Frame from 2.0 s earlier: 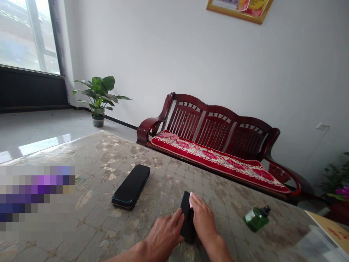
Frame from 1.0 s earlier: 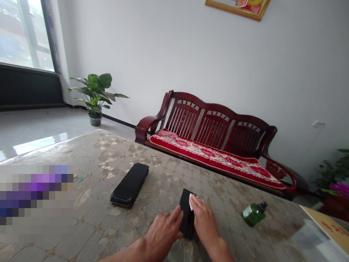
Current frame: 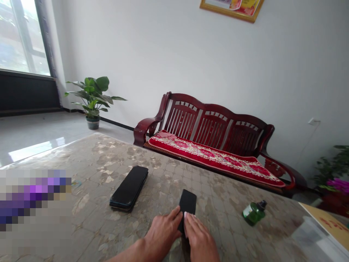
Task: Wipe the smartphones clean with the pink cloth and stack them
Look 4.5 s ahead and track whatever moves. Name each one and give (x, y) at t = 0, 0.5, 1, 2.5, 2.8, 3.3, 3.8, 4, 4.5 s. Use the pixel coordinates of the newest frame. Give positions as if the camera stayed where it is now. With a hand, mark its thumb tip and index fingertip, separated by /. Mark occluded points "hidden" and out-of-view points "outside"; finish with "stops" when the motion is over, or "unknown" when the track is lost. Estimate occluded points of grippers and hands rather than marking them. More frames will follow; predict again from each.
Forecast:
small pink cloth: (187, 221) (183, 195) (190, 220) (198, 206) (184, 208) (184, 207) (188, 205) (187, 205) (185, 205)
left hand: (174, 233)/(184, 215) (178, 235)/(181, 221) (182, 240)/(184, 215) (173, 216)/(177, 215) (174, 213)/(176, 214) (175, 211)/(179, 209) stops
right hand: (194, 234)/(182, 215) (188, 202)/(180, 191) (197, 230)/(186, 214) (203, 213)/(194, 201) (189, 217)/(181, 204) (189, 217)/(181, 203) (191, 214)/(185, 201) (191, 214)/(184, 200) (188, 216)/(181, 201)

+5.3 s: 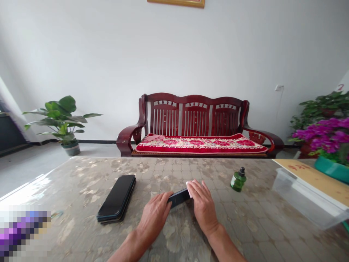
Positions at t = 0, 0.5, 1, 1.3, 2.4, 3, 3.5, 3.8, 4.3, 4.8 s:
smartphone with teal-blue back: (179, 198) (186, 194) (186, 193) (180, 194) (177, 193) (175, 196) (176, 196) (176, 196) (177, 197) (177, 200)
left hand: (169, 202)/(173, 197) (184, 193)/(184, 194) (183, 192)/(184, 191) (175, 195)/(177, 194) (173, 195)/(174, 194) (175, 196)/(176, 195) (174, 195)/(176, 195) (174, 195)/(176, 196) (177, 197)/(179, 199) (180, 198)/(182, 199)
right hand: (193, 193)/(186, 184) (194, 193)/(187, 183) (197, 188)/(192, 177) (197, 191)/(189, 180) (194, 189)/(186, 179) (194, 191)/(182, 182) (193, 188)/(190, 184) (191, 190)/(188, 191) (190, 189)/(188, 191) (190, 191)/(187, 194)

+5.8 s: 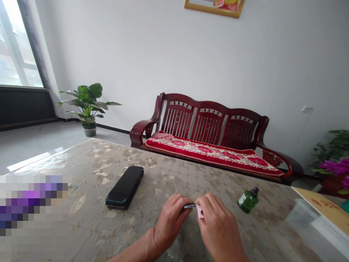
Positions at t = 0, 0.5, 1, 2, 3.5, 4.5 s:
smartphone with teal-blue back: (188, 207) (191, 211) (186, 203) (184, 201) (183, 200) (186, 200)
small pink cloth: (200, 211) (200, 214) (203, 213) (195, 193) (189, 192) (197, 192)
left hand: (192, 207)/(192, 208) (195, 212)/(194, 210) (190, 203)/(190, 204) (188, 200)/(188, 200) (183, 197)/(186, 196) (182, 195)/(181, 192)
right hand: (205, 206)/(199, 211) (206, 212)/(200, 214) (197, 200)/(196, 203) (198, 196)/(193, 186) (194, 201)/(189, 188) (196, 195)/(191, 186)

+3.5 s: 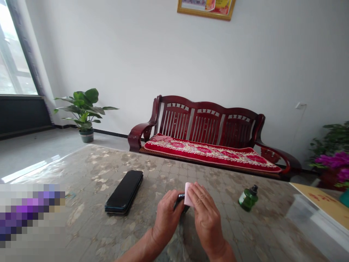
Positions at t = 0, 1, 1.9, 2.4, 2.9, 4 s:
small pink cloth: (189, 194) (197, 194) (186, 202) (195, 196) (195, 195) (206, 195)
left hand: (183, 199)/(186, 199) (182, 197)/(181, 195) (181, 204)/(180, 207) (179, 204)/(177, 207) (179, 205)/(177, 206) (179, 208)/(181, 197)
right hand: (194, 202)/(188, 190) (195, 196)/(190, 188) (189, 204)/(183, 194) (200, 201)/(193, 191) (200, 200)/(193, 190) (209, 193)/(203, 196)

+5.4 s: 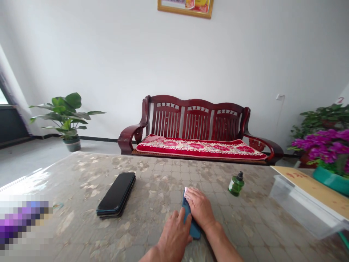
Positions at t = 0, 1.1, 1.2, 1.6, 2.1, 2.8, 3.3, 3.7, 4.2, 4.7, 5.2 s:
small pink cloth: (187, 193) (188, 192) (189, 192) (190, 199) (190, 208) (187, 197) (186, 203) (186, 210) (185, 210) (185, 214) (186, 207)
left hand: (190, 240)/(190, 218) (188, 235)/(190, 225) (189, 236)/(190, 227) (189, 239)/(189, 230) (189, 239)/(188, 228) (189, 239)/(188, 229) (187, 238)/(189, 228) (187, 235)/(189, 227) (186, 242)/(188, 234) (186, 249)/(187, 236) (188, 249)/(188, 236)
right hand: (189, 197)/(183, 191) (191, 196)/(185, 189) (191, 198)/(185, 191) (192, 206)/(185, 197) (195, 215)/(186, 205) (191, 203)/(183, 195) (189, 209)/(181, 201) (190, 217)/(181, 209) (186, 217)/(180, 210) (191, 221)/(180, 211) (190, 213)/(181, 204)

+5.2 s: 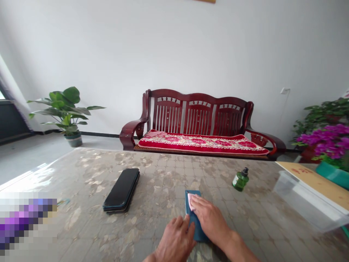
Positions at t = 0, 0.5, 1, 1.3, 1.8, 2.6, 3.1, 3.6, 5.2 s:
smartphone with teal-blue back: (195, 214) (192, 209) (190, 201) (190, 201) (190, 203) (186, 193) (190, 203) stops
small pink cloth: (191, 202) (187, 199) (190, 198) (194, 206) (193, 206) (207, 193) (193, 203) (192, 201) (186, 194)
left hand: (194, 242)/(193, 229) (192, 233)/(191, 229) (191, 222)/(189, 216) (189, 229)/(189, 220) (178, 199)/(196, 197) (182, 206)/(177, 193) (184, 225)/(188, 221) (185, 226)/(189, 223) (186, 225)/(186, 226)
right hand: (196, 208)/(186, 199) (191, 206)/(181, 198) (194, 203)/(184, 195) (198, 212)/(189, 203) (197, 214)/(189, 202) (213, 193)/(207, 190) (197, 209)/(188, 199) (196, 205)/(186, 196) (190, 199)/(182, 190)

